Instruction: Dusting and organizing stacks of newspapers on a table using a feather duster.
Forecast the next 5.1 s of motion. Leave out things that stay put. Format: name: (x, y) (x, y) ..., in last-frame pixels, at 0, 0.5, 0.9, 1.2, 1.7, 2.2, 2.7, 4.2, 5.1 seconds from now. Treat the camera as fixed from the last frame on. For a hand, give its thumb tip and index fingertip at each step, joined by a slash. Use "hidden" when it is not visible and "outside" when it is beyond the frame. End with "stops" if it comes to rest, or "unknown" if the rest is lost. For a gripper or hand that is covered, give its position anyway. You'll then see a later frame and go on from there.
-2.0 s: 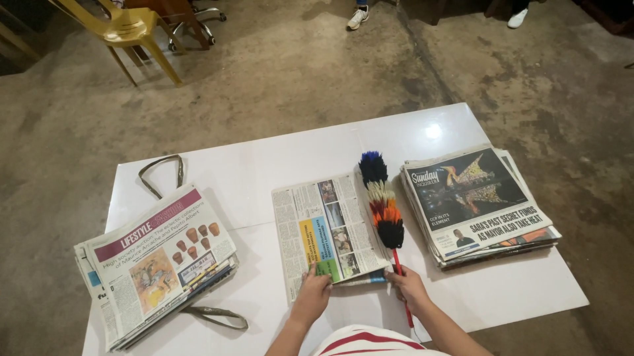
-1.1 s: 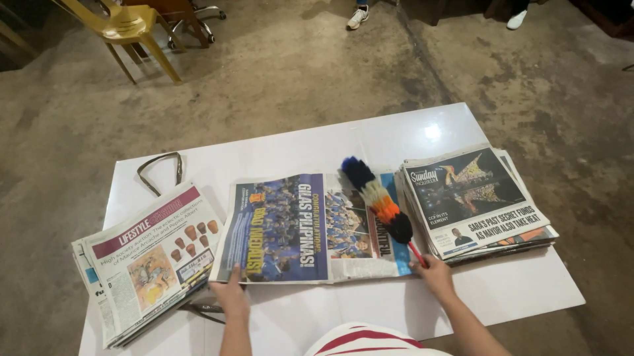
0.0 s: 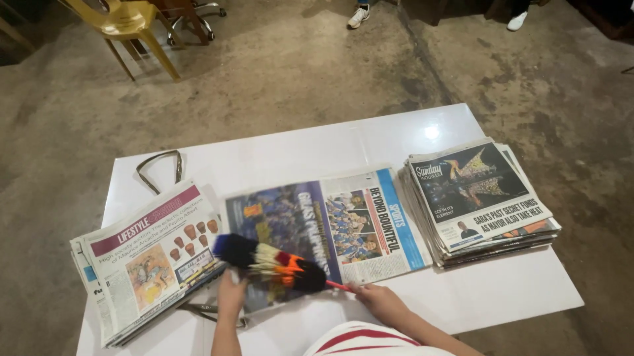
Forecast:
multicolored feather duster with red handle: (288, 269) (393, 191) (308, 257) (394, 192) (332, 232) (386, 199) (403, 193) (397, 193) (381, 201)
Inquirer newspaper with 'Israeli Forces Rescue' headline: (327, 235) (314, 234) (304, 230) (302, 231) (305, 231) (308, 215) (315, 152) (322, 215) (332, 239)
left hand: (247, 280)/(237, 268) (243, 288)/(237, 289) (242, 289)/(239, 290) (242, 287)/(241, 289) (245, 284)/(246, 288) (244, 254)/(248, 262) (295, 239)/(309, 229) (325, 297)/(325, 299) (298, 251)/(281, 232)
right hand: (359, 299)/(345, 284) (412, 254)/(410, 239) (380, 287)/(368, 274) (421, 258)/(419, 241) (397, 275)/(385, 262) (420, 264)/(416, 251) (424, 261)/(424, 249) (426, 262)/(422, 253) (417, 265)/(415, 258)

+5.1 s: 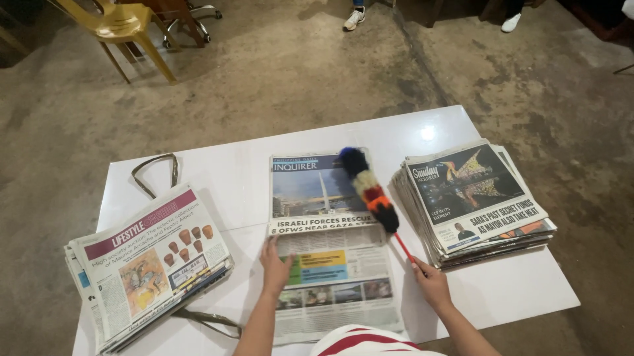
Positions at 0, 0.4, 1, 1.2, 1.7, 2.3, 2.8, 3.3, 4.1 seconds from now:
multicolored feather duster with red handle: (377, 203) (387, 200) (400, 190) (397, 195) (303, 258) (374, 204) (377, 183) (212, 223) (297, 205)
Inquirer newspaper with 'Israeli Forces Rescue' headline: (329, 241) (336, 244) (328, 191) (331, 222) (323, 237) (324, 241) (278, 209) (168, 260) (163, 259)
left hand: (295, 254)/(278, 235) (295, 252)/(294, 230) (284, 218)/(286, 225) (294, 262)/(296, 256) (282, 282)/(285, 271) (289, 271)/(283, 266) (234, 261)/(230, 255) (128, 307)/(134, 316) (108, 314)/(107, 318)
right hand: (414, 266)/(412, 259) (418, 265)/(414, 258) (424, 263)/(419, 260) (422, 262)/(417, 257) (377, 300)/(362, 285) (416, 271)/(410, 253) (384, 261)/(378, 257) (272, 295)/(263, 276) (317, 273)/(323, 262)

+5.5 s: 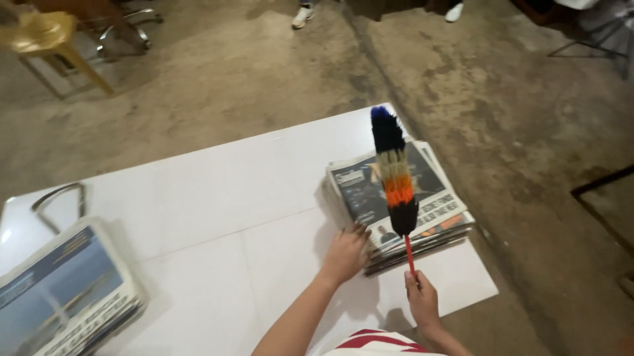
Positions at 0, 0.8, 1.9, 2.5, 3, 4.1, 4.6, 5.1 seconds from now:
multicolored feather duster with red handle: (399, 193) (429, 193) (245, 247) (308, 219) (328, 207) (243, 258) (311, 216) (301, 284)
Sunday Inquirer newspaper with dark bird photo: (394, 196) (395, 200) (239, 242) (252, 251) (256, 246) (235, 261) (238, 255) (261, 247)
left hand: (368, 251)/(368, 230) (367, 255)/(370, 253) (239, 319)/(245, 306) (226, 312)/(211, 277) (247, 300)/(250, 289) (204, 330)/(204, 322) (182, 310)/(185, 304) (269, 304)/(280, 287)
right hand: (409, 273)/(404, 287) (430, 272)/(425, 285) (310, 301)/(304, 290) (345, 281)/(344, 266) (357, 276)/(357, 267) (310, 307)/(304, 303) (351, 280)/(345, 262) (330, 311)/(321, 298)

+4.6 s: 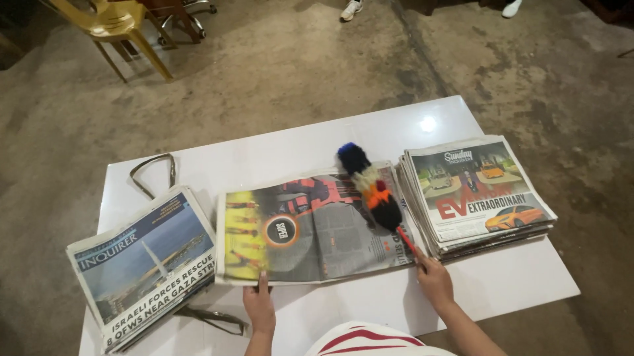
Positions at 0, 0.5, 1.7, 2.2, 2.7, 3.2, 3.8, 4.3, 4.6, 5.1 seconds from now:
multicolored feather duster with red handle: (379, 200) (370, 263) (370, 270) (384, 189) (332, 223) (307, 238) (366, 201) (324, 240) (386, 187) (233, 223)
Sunday Inquirer newspaper with dark bird photo: (315, 229) (340, 223) (338, 216) (321, 193) (318, 230) (319, 213) (323, 240) (325, 238) (317, 238) (161, 253)
left hand: (263, 275)/(264, 271) (346, 278)/(355, 263) (314, 280)/(313, 279) (305, 252)/(307, 248) (291, 279)/(296, 268) (285, 270)/(283, 260) (285, 292)/(289, 285) (289, 273)/(285, 272) (270, 274)/(268, 264) (113, 303)/(99, 295)
right hand: (419, 265)/(413, 247) (400, 291)/(390, 279) (391, 294)/(381, 283) (409, 273)/(398, 257) (390, 286)/(383, 271) (377, 289)/(369, 272) (412, 258)/(405, 246) (388, 283)/(380, 270) (406, 253)/(405, 247) (286, 297)/(281, 283)

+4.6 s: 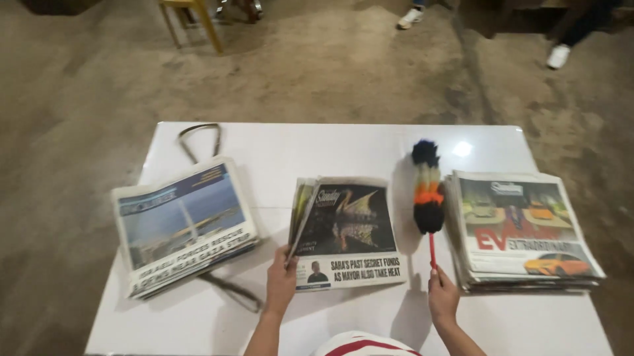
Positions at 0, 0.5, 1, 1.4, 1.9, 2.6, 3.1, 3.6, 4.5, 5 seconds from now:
multicolored feather duster with red handle: (428, 200) (271, 200) (237, 211) (303, 193) (261, 207) (437, 185) (459, 189) (462, 196) (453, 196) (457, 208)
Sunday Inquirer newspaper with dark bird photo: (347, 234) (199, 213) (197, 220) (203, 221) (205, 220) (191, 218) stops
Sunday Inquirer newspaper with orange car and 'EV Extraordinary' cover: (523, 225) (523, 225) (523, 225) (523, 225) (523, 225) (523, 225) (523, 225) (520, 225) (517, 230) (519, 260)
left hand: (296, 258)/(296, 248) (150, 248)/(138, 238) (151, 259)/(140, 242) (146, 259)/(127, 245) (148, 261)/(129, 252) (196, 231)/(182, 219) (338, 252)/(337, 234) (422, 282)/(428, 274) (415, 280)/(418, 275) (449, 271)/(425, 250)
right hand: (434, 271)/(433, 265) (307, 284)/(304, 269) (280, 271)/(275, 263) (310, 266)/(313, 254) (294, 274)/(292, 262) (416, 263)/(417, 274) (473, 272)/(489, 259) (501, 278)/(502, 257) (495, 264)/(506, 275) (497, 273)/(498, 277)

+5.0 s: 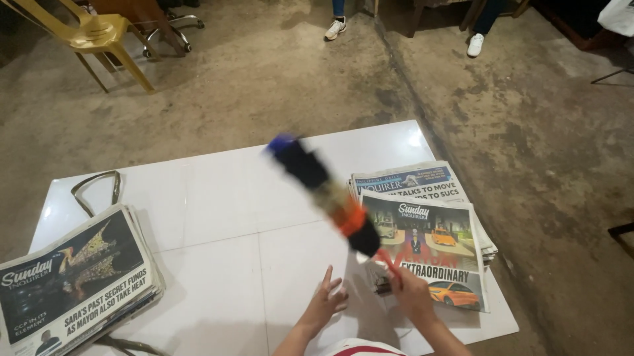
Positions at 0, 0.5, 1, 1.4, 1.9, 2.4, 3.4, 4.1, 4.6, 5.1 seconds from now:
multicolored feather duster with red handle: (347, 218) (386, 184) (302, 255) (380, 221) (392, 203) (306, 224) (335, 224) (228, 298) (297, 244) (297, 246)
Sunday Inquirer newspaper with orange car and 'EV Extraordinary' cover: (424, 252) (432, 249) (414, 259) (311, 251) (277, 276) (304, 272) (263, 261) (283, 256) (281, 271) (262, 251)
left hand: (344, 285)/(329, 266) (361, 263)/(346, 247) (365, 270)/(357, 235) (263, 278)/(239, 249) (227, 320)/(208, 300) (258, 304)/(261, 302) (187, 325)/(165, 315) (185, 304)/(185, 301) (190, 315)/(197, 316) (155, 288)/(164, 282)
right hand: (390, 275)/(393, 279) (415, 256)/(417, 248) (383, 299)/(385, 297) (405, 294)/(399, 287) (408, 283)/(405, 268) (321, 309)/(320, 306) (317, 300)/(332, 294) (299, 328)/(284, 317) (337, 320)/(333, 310) (341, 315)/(336, 294)

